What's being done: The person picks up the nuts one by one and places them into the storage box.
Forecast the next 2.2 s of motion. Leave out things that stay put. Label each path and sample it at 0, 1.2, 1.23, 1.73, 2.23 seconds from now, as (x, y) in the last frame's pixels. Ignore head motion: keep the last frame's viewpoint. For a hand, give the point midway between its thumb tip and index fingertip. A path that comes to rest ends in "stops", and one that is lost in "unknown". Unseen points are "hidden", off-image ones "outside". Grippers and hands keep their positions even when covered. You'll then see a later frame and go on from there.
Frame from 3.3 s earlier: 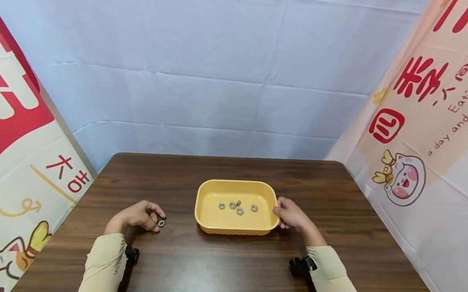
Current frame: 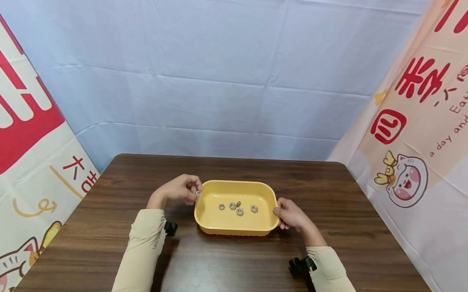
silver metal hex nut: (198, 193) (219, 194) (220, 194) (228, 195) hidden
left hand: (204, 196) (223, 195) (223, 195) (231, 196) unknown

